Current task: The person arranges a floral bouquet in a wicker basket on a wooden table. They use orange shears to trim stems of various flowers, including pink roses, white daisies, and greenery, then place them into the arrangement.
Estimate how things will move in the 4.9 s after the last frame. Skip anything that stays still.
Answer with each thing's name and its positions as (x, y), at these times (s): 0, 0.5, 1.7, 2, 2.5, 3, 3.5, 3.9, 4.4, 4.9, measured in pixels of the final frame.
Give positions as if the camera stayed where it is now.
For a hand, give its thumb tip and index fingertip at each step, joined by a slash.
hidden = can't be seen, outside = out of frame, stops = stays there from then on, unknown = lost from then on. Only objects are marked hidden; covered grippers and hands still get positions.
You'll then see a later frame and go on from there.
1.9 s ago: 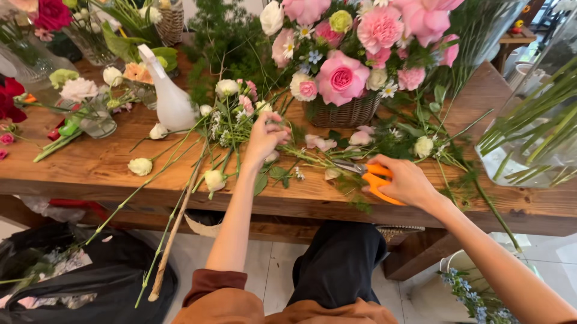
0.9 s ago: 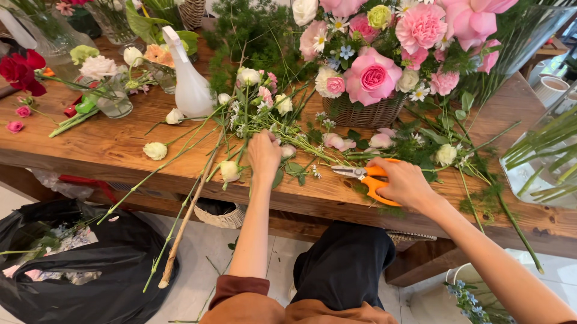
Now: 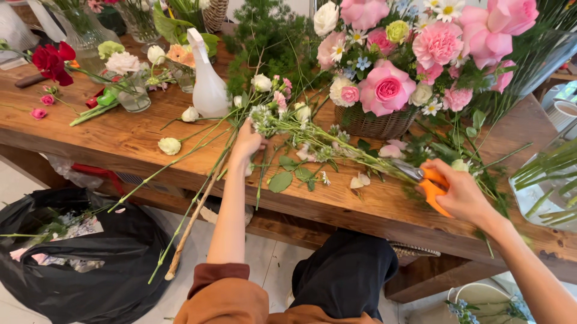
orange-handled shears: (426, 184) (401, 177) (368, 149) (369, 152) (377, 160) (375, 160) (369, 168) (342, 166) (344, 161) (346, 159)
long branching daisy stem: (334, 146) (320, 140) (305, 121) (300, 122) (298, 125) (299, 126) (318, 150) stops
small white daisy sprig: hidden hidden hidden hidden hidden hidden (289, 80) (320, 90) (307, 99) (312, 100)
left hand: (265, 140)/(257, 117) (297, 133)/(295, 126) (313, 136)/(310, 135) (321, 136)/(318, 133) (317, 131)/(313, 137) (316, 130)/(312, 135) (310, 134)/(309, 135) (297, 146)/(295, 148) (296, 148)/(292, 149) (299, 152)/(294, 149)
right hand: (420, 192)/(424, 174) (393, 186)/(395, 172) (379, 163)/(361, 137) (377, 164)/(362, 139) (388, 177)/(376, 152) (385, 176)/(376, 152) (377, 182)/(366, 161) (328, 182)/(331, 159) (329, 175)/(334, 156) (330, 174)/(336, 157)

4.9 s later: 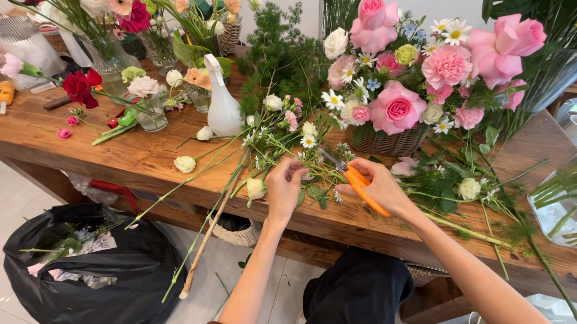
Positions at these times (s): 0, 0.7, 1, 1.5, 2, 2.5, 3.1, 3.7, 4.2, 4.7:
orange-handled shears: (354, 179) (353, 181) (355, 184) (355, 188) (357, 188) (361, 194) (363, 184) (369, 199) (369, 192) (371, 193)
small white daisy sprig: (320, 121) (304, 122) (311, 120) (323, 120) (304, 153) (311, 162) (322, 139) (321, 153) (322, 147) (324, 145)
left hand: (307, 172)/(303, 169) (317, 176)/(315, 172) (317, 176)/(315, 173) (315, 179)/(313, 175) (301, 171)/(304, 169) (315, 166)/(318, 160) (328, 170)/(328, 164) (329, 160)/(330, 162) (334, 156)/(334, 159) (336, 151)/(337, 155)
right hand: (338, 194)/(344, 177) (338, 195)/(343, 173) (339, 197)/(340, 186) (333, 196)/(335, 190) (335, 192)/(338, 192) (340, 192)/(341, 192) (340, 194)/(349, 178) (370, 209)/(361, 191) (375, 203)/(362, 186) (362, 202)/(367, 187)

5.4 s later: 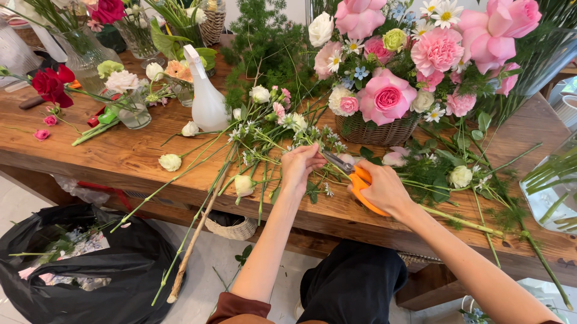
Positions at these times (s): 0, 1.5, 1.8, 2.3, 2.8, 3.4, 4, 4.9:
orange-handled shears: (359, 181) (357, 206) stops
small white daisy sprig: (305, 133) (434, 143) (491, 144) (478, 122) (480, 116) (483, 108) stops
left hand: (320, 144)/(321, 149) (409, 167)/(409, 173) (425, 174)/(430, 158) (379, 170)/(384, 159) (360, 165)/(365, 157) (334, 162)/(342, 155) stops
right hand: (361, 190)/(354, 177) (397, 179)/(394, 173) (432, 161)/(424, 160) (446, 107)/(446, 103) (419, 115)/(434, 122) (416, 116)/(433, 123) (413, 114)/(439, 123) (419, 118)/(439, 126)

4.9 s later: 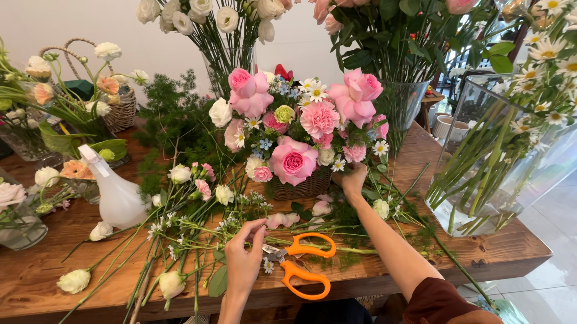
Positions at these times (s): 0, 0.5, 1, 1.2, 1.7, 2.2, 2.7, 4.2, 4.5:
small white daisy sprig: (377, 152) (384, 176) (265, 216) (209, 189) (222, 159) (222, 157) (220, 165) (221, 154) (224, 154)
left hand: (264, 233)/(269, 224) (304, 222)/(307, 218) (287, 227)/(288, 222) (242, 195)/(241, 190) (250, 154)/(250, 145) (249, 158)/(250, 149) (248, 160)/(250, 153) (255, 154)/(256, 153) (258, 153)/(259, 152)
right hand: (331, 168)/(348, 172) (345, 190)/(338, 192) (293, 225)/(283, 226) (297, 225)/(289, 207) (340, 227)/(333, 218) (340, 228)/(333, 221) (351, 228)/(344, 222) (355, 232)/(348, 228) (355, 232)/(348, 227)

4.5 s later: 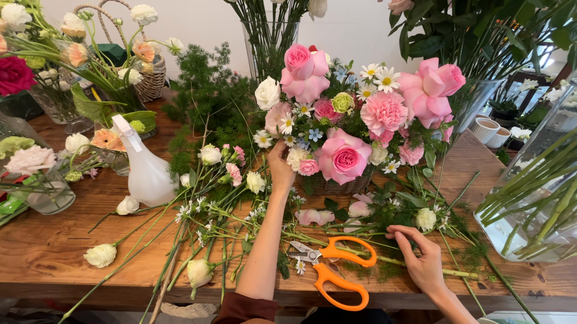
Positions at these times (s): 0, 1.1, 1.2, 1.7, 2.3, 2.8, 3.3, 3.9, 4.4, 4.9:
orange-handled shears: (332, 265) (332, 265) (332, 265) (332, 265) (329, 267) (328, 273) (344, 244) (241, 221) (216, 209) (204, 217)
small white daisy sprig: (270, 140) (276, 148) (274, 151) (272, 149) (269, 158) stops
feathery fern branch with woody stem: (209, 110) (209, 110) (209, 110) (209, 110) (209, 110) (209, 110) (209, 110) (200, 126) (209, 125) (208, 124)
left hand: (303, 142)/(305, 141) (306, 147)/(307, 146) (307, 147)/(306, 138) (291, 166)/(288, 141) (278, 185)/(283, 180) (272, 202)/(271, 194) (180, 194)/(185, 183) (169, 179)/(173, 177) (160, 167)/(161, 164) (166, 169)/(169, 168)
right hand: (399, 238)/(390, 232) (398, 239)/(389, 233) (397, 239)/(389, 233) (395, 246)/(388, 237) (343, 264)/(328, 241) (335, 301)/(319, 256) (345, 260)/(329, 233) (241, 238)/(237, 214) (213, 224)/(216, 202) (202, 228)/(217, 210)

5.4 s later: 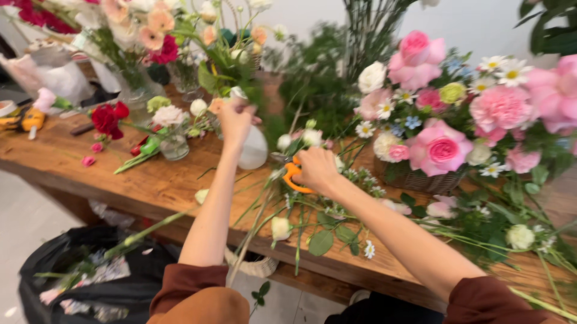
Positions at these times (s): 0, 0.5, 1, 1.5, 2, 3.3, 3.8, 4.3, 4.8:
orange-handled shears: (293, 171) (416, 231) (393, 231) (400, 228) (430, 252) (428, 255) stops
small green fern sprig: (254, 101) (302, 110) (330, 164) (337, 172) (352, 126) (361, 131) (362, 131) (360, 130) (368, 128)
left hand: (259, 100)/(260, 97) (319, 105)/(317, 99) (342, 163)/(334, 155) (344, 172)/(340, 164) (361, 127)/(355, 125) (384, 120)/(379, 113) (386, 124)/(384, 115) (389, 123)/(379, 116) (397, 116)/(378, 102)
right hand: (292, 181)/(302, 164) (412, 237)/(417, 219) (381, 206)/(369, 231) (391, 209)/(383, 222) (415, 255)/(416, 246) (415, 260)/(416, 248) stops

